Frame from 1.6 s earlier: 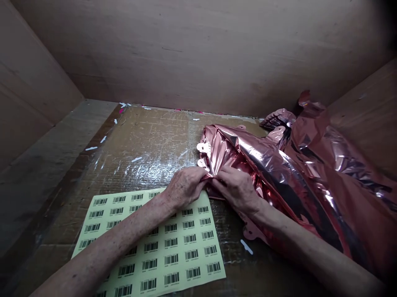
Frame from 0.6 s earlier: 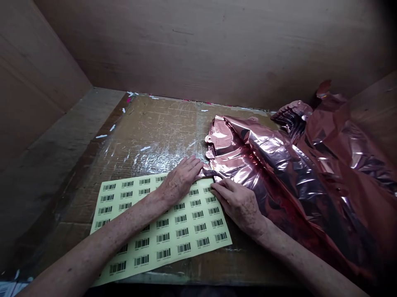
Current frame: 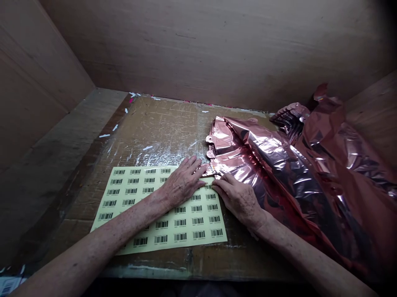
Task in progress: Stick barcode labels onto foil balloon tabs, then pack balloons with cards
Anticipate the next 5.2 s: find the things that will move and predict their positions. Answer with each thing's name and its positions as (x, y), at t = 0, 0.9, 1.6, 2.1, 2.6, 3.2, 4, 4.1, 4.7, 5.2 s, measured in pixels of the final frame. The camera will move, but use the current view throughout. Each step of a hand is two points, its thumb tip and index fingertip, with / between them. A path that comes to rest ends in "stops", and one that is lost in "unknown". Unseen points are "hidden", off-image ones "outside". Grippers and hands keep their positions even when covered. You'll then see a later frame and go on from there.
rose-gold foil balloon: (288, 186) (288, 186) (288, 186) (297, 179) (352, 170) (347, 169) stops
left hand: (206, 183)/(209, 168) (213, 177)/(213, 167) (209, 171)/(218, 170) (219, 168)/(220, 167) (205, 185)/(209, 164) (202, 182)/(205, 165) (203, 183)/(204, 166) (203, 183)/(205, 165) (216, 172)/(216, 170) (209, 171)/(216, 171)
right hand: (215, 186)/(214, 187) (228, 160)/(234, 167) (227, 159)/(226, 159) (225, 163)/(228, 171) (287, 136)/(283, 139) (216, 186)/(213, 188) (218, 178)/(220, 183) (223, 171)/(225, 178) (225, 157)/(228, 163) (222, 169)/(222, 165)

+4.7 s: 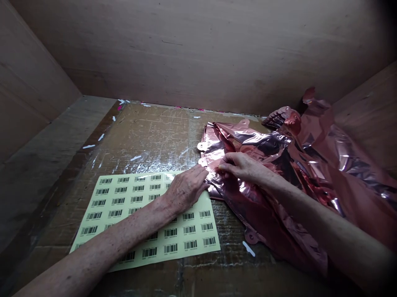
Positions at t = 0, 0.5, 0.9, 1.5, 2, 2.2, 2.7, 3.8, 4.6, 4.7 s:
yellow barcode label sheet: (151, 219) (151, 219) (151, 219) (147, 222) (147, 213) (149, 210) (146, 209) stops
rose-gold foil balloon: (279, 190) (279, 190) (286, 193) (346, 169) (336, 173) stops
left hand: (208, 182)/(208, 180) (201, 181)/(209, 181) (212, 180)/(207, 180) (199, 200)/(199, 174) (195, 190)/(192, 172) (195, 190)/(192, 172) (195, 190)/(193, 172) (197, 190)/(194, 173) (205, 183)/(210, 176) (203, 183)/(212, 175)
right hand: (217, 166)/(220, 172) (215, 178)/(215, 174) (221, 171)/(224, 181) (278, 128)/(286, 135) (210, 197)/(208, 195) (208, 194)/(208, 196) (206, 193)/(208, 195) unknown

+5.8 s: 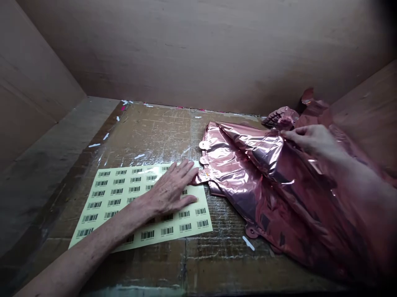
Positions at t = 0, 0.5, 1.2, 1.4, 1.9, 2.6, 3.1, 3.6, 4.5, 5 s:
yellow barcode label sheet: (145, 205) (152, 198) (151, 198) (151, 198) (151, 198) (151, 198) (151, 198) (151, 198) (151, 191) (150, 192)
rose-gold foil balloon: (282, 194) (282, 194) (282, 194) (282, 194) (282, 194) (282, 194) (280, 185) (285, 185) (334, 168) (334, 168)
left hand: (200, 196)/(202, 170) (200, 191)/(196, 166) (200, 196)/(196, 168) (200, 195)/(197, 169) (200, 194)/(198, 169) (212, 180)/(212, 178) (207, 178)/(212, 176) (207, 177)/(209, 176) (203, 191)/(201, 170) (204, 191)/(201, 173)
right hand: (279, 130)/(286, 142) (213, 196)/(207, 193) (210, 190)/(212, 194) (216, 181)/(221, 188) (211, 190)/(212, 194) (221, 164)/(229, 169) (216, 175)/(215, 171) (227, 162)/(232, 174) (213, 200)/(208, 200) (207, 199)/(210, 199)

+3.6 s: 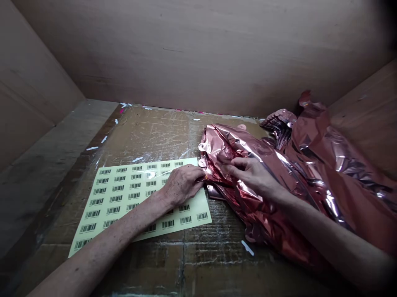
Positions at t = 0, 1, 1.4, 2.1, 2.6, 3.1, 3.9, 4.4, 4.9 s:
rose-gold foil balloon: (282, 188) (331, 171) (331, 171) (331, 171) (331, 171) (331, 171) (331, 171) (331, 171) hidden
rose-gold foil balloon: hidden (278, 191) (278, 191) (278, 191) (278, 191) (278, 191) (280, 190) (281, 189) (312, 182)
left hand: (205, 180)/(207, 179) (201, 194)/(199, 173) (202, 194)/(199, 175) (202, 194)/(199, 176) (207, 188)/(210, 174) (208, 185)/(211, 179) (207, 181)/(211, 177) (204, 177)/(210, 173) (205, 177)/(205, 179)
right hand: (225, 165)/(230, 176) (211, 203)/(206, 203) (206, 202)/(208, 202) (208, 201)/(210, 205) (220, 168)/(227, 172) (218, 166)/(223, 170) (215, 176)/(218, 181) (215, 177)/(222, 182) unknown

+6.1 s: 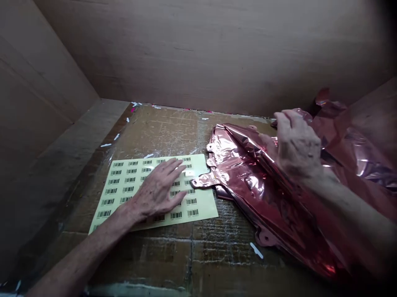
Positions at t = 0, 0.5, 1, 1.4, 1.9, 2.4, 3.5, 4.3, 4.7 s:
yellow barcode label sheet: (156, 191) (162, 223) (162, 206) (164, 252) (162, 264) (180, 258) (176, 258) stops
rose-gold foil balloon: (341, 161) (352, 176) stops
rose-gold foil balloon: (285, 198) (281, 190) (277, 184) (285, 191) stops
left hand: (189, 195)/(190, 170) (191, 204)/(188, 178) (190, 188)/(186, 167) (198, 229)/(194, 198) (197, 240)/(199, 214) (218, 233)/(212, 207) (210, 228)/(209, 207) (210, 228)/(209, 209) (213, 229)/(202, 214)
right hand: (259, 139)/(261, 128) (216, 188)/(212, 180) (200, 179)/(201, 174) (212, 180)/(206, 170) (227, 203)/(221, 193) (225, 191)/(222, 187) (214, 198)/(212, 196) (213, 194)/(214, 197) (222, 186)/(225, 192)

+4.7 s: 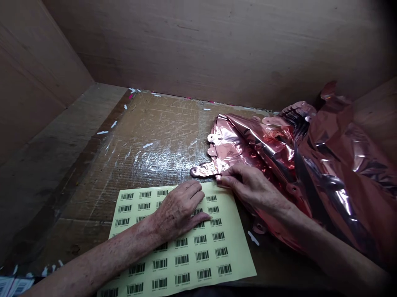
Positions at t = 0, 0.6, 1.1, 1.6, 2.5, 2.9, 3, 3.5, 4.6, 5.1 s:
yellow barcode label sheet: (177, 239) (178, 231) (179, 232) (179, 232) (184, 233) stops
rose-gold foil balloon: (284, 181) (284, 181) (286, 183) (297, 177) (353, 166) stops
left hand: (214, 217)/(203, 203) (217, 171)/(219, 171) (214, 169)/(217, 172) (219, 170)/(216, 173) (196, 180)/(200, 166) (196, 180)/(198, 166) (194, 180)/(199, 166) (193, 178)/(200, 164) (209, 171)/(220, 167) (210, 164)/(216, 166)
right hand: (224, 176)/(226, 182) (228, 158)/(233, 164) (224, 172)/(221, 167) (252, 145)/(254, 158) (211, 187)/(207, 186) (208, 183)/(207, 185) (208, 183)/(208, 185) (208, 185)/(208, 188) (227, 160)/(227, 157) (224, 162)/(230, 171)

